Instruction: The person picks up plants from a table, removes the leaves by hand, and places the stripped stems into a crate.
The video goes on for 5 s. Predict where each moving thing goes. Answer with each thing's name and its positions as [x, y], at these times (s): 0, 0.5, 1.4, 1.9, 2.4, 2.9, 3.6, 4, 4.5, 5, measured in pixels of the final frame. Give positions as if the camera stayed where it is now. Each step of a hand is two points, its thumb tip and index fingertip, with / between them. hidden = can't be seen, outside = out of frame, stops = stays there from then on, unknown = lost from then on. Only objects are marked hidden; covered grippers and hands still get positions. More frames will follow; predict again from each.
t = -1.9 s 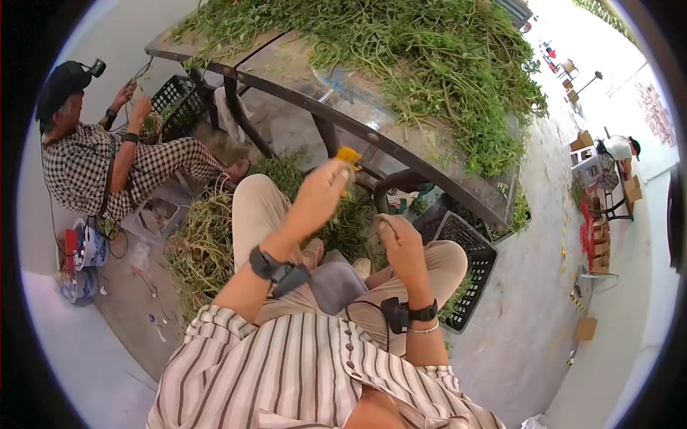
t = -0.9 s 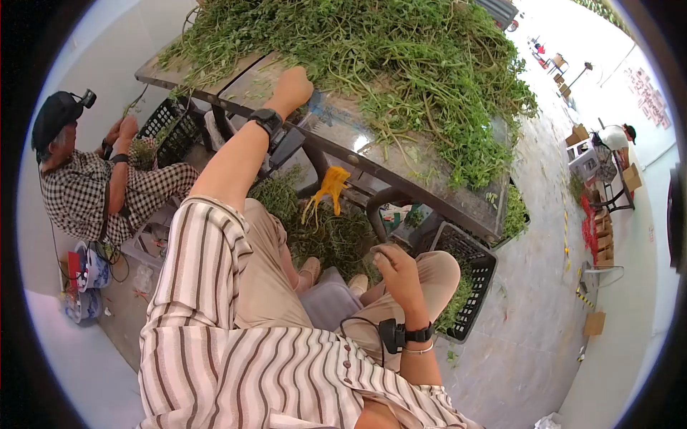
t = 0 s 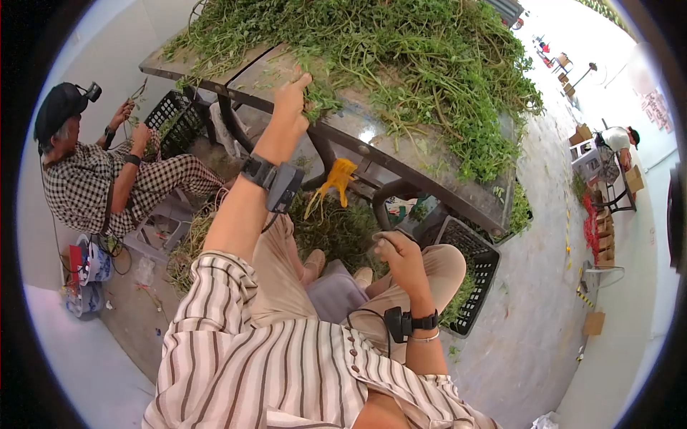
leafy branched plant sprig: [320, 99] [340, 135] [365, 212] [373, 217] [364, 225] [356, 232] hidden hidden hidden hidden
left hand: [308, 72]/[309, 76] [329, 113]/[331, 116] [348, 196]/[355, 199] [361, 222]/[363, 209] [351, 211]/[354, 210] [352, 215]/[357, 216] [531, 293]/[545, 282] [481, 226]/[479, 220] [399, 193]/[399, 192] [454, 136]/[434, 150]
right hand: [382, 243]/[377, 238] [383, 238]/[376, 233] [401, 197]/[390, 197] [403, 206]/[392, 211] [385, 219]/[377, 224] [369, 250]/[373, 245] [365, 278]/[366, 263] [361, 265]/[360, 266] [403, 266]/[393, 260] [442, 300]/[441, 300]

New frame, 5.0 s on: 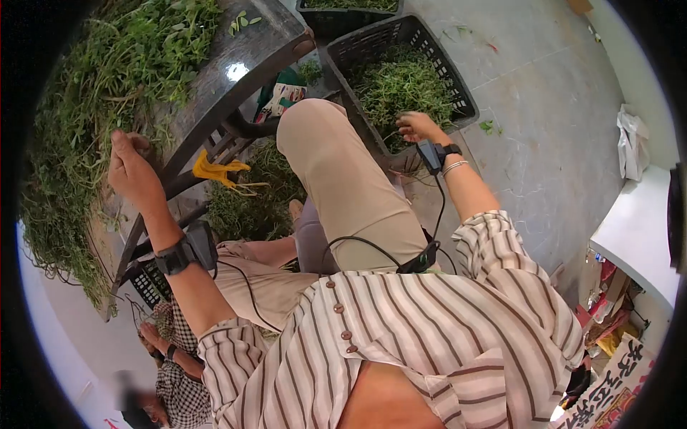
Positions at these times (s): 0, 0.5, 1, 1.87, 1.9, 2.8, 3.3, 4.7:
small leafy shoot: hidden hidden [436, 103] [252, 171] [248, 172] [232, 216] [220, 244] [289, 126]
left hand: [118, 132]/[143, 139] [125, 132]/[143, 143] [130, 130]/[146, 148] [272, 189]/[258, 158] [276, 191]/[264, 160] [245, 227]/[244, 225] [191, 235]/[199, 227] [207, 220]/[208, 205]
right hand: [399, 119]/[398, 120] [386, 131]/[385, 134] [432, 95]/[436, 111] [290, 145]/[320, 161] [280, 152]/[310, 167] [227, 210]/[249, 220] [221, 216]/[237, 221] [273, 104]/[255, 85]

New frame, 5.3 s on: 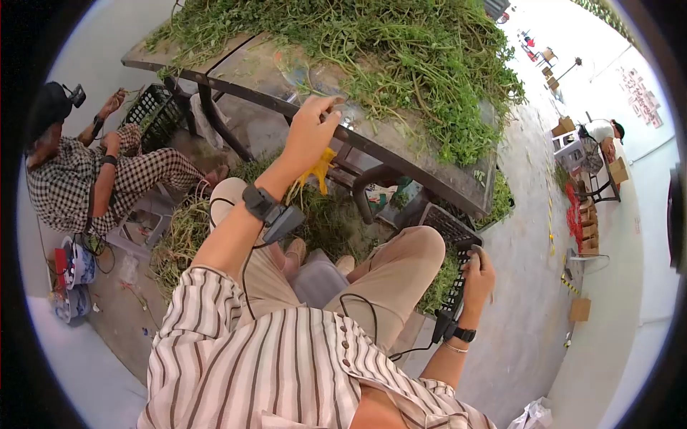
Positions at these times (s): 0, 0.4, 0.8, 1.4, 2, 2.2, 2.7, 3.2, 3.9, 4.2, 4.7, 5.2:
long green plant stem: hidden [393, 112] [398, 120] [420, 143] [436, 140] [449, 140] [459, 139] [451, 155] stops
thin stem with small leaves: hidden hidden hidden hidden hidden hidden hidden hidden [355, 55] [356, 47] [364, 99] [383, 94]
left hand: [338, 114]/[337, 101] [366, 100]/[363, 83] [371, 115]/[373, 105] [421, 180]/[426, 170] [412, 174]/[427, 153] [404, 157]/[413, 136] [365, 101]/[366, 93] [341, 65]/[337, 64] [344, 58]/[334, 67] [345, 59]/[337, 75] [357, 104]/[359, 116] [374, 100]/[368, 115]
right hand: [474, 256]/[474, 248] [449, 239]/[445, 230] [450, 249]/[446, 242] [432, 204]/[417, 203] [444, 157]/[441, 170] [457, 154]/[457, 166] [470, 148]/[466, 157] [468, 160]/[462, 163] [462, 163]/[456, 157] stops

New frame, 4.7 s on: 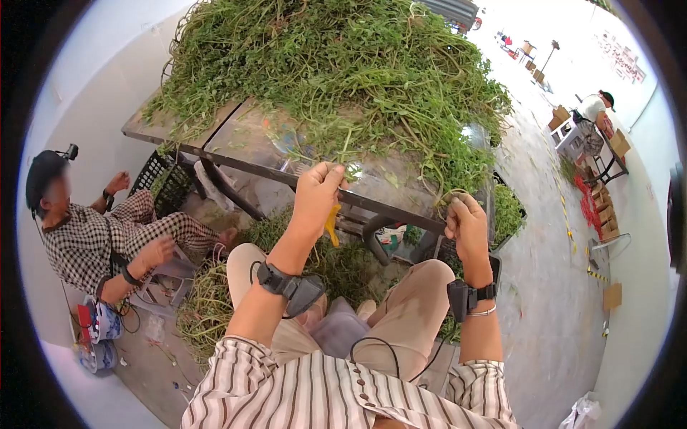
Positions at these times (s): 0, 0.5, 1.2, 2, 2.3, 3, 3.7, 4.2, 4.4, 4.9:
thin stem with small leaves: [348, 159] [365, 151] [367, 207] [364, 222] [369, 236] [332, 247] [356, 256] [319, 224] [313, 196] hidden
left hand: [342, 165]/[346, 176] [356, 158]/[354, 174] [357, 209]/[364, 215] [351, 248]/[356, 244] [350, 259]/[352, 253] [347, 266]/[359, 247] [352, 264]/[355, 252] [313, 188]/[314, 186] [322, 152]/[307, 153] [320, 118]/[311, 125]
right hand: [455, 199]/[449, 198] [456, 201]/[450, 198] [403, 213]/[399, 206] [408, 218]/[395, 215] [395, 220]/[387, 220] [362, 265]/[363, 259] [373, 263]/[370, 259] [381, 253]/[377, 243] [382, 255]/[377, 248] [383, 261]/[378, 255]

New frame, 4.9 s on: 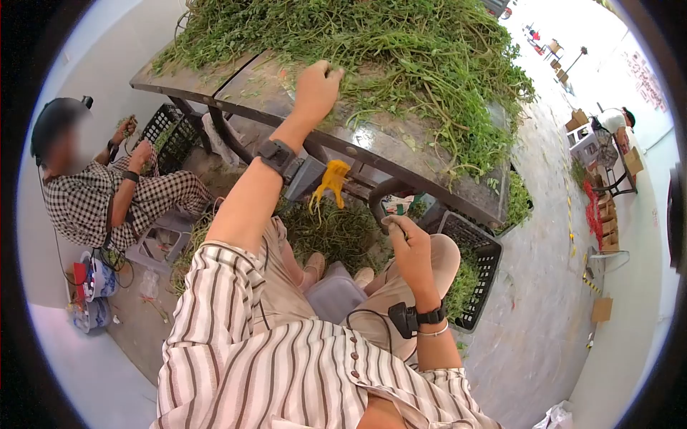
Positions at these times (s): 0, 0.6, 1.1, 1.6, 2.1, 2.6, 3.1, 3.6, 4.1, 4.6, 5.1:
short leafy sprig: [339, 73] [385, 148] [387, 205] [387, 218] [375, 222] [317, 146] hidden hidden hidden hidden hidden
bunch of leafy green tips: hidden hidden hidden hidden hidden hidden [342, 88] [341, 108] [386, 212] [391, 215] [384, 217]
left hand: [342, 72]/[331, 79] [372, 139]/[372, 146] [371, 197]/[368, 187] [385, 226]/[389, 210] [370, 208]/[372, 212] [333, 94]/[329, 105] [342, 89]/[334, 87] [344, 81]/[342, 86] [391, 197]/[397, 185] [383, 215]/[397, 185] [393, 195]/[395, 196]
right hand: [392, 225]/[387, 219] [418, 197]/[402, 196] [421, 195]/[411, 199] [400, 207]/[392, 212] [409, 205]/[394, 213] [388, 222]/[386, 209] [391, 226]/[387, 219] [392, 221]/[383, 218] [398, 204]/[383, 193] [393, 210]/[383, 197] [385, 212]/[377, 197]

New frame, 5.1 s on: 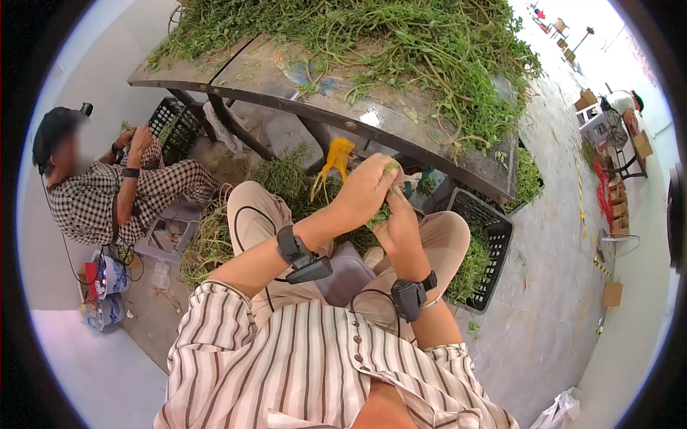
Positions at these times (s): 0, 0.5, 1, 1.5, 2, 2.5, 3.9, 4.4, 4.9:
bunch of leafy green tips: [386, 193] [387, 198] [394, 193] [400, 198] [401, 194] [412, 184] hidden hidden hidden
short forked green stem: [310, 87] [310, 87] [318, 84] [324, 82] [316, 90] [360, 140] [379, 178] [357, 169] [352, 126]
left hand: [394, 169]/[398, 171] [396, 172]/[385, 174] [334, 73]/[323, 69] [320, 72]/[310, 72] [332, 66]/[323, 76] [385, 117]/[377, 123] [376, 145]/[379, 149] [353, 141]/[354, 143] [356, 114]/[354, 113]
right hand: [388, 187]/[379, 173] [383, 190]/[376, 185] [397, 191]/[387, 192] [403, 195]/[394, 195] [403, 192]/[396, 192] [412, 177]/[404, 177] [504, 243]/[509, 236] [488, 151]/[488, 156] [482, 150]/[483, 157]

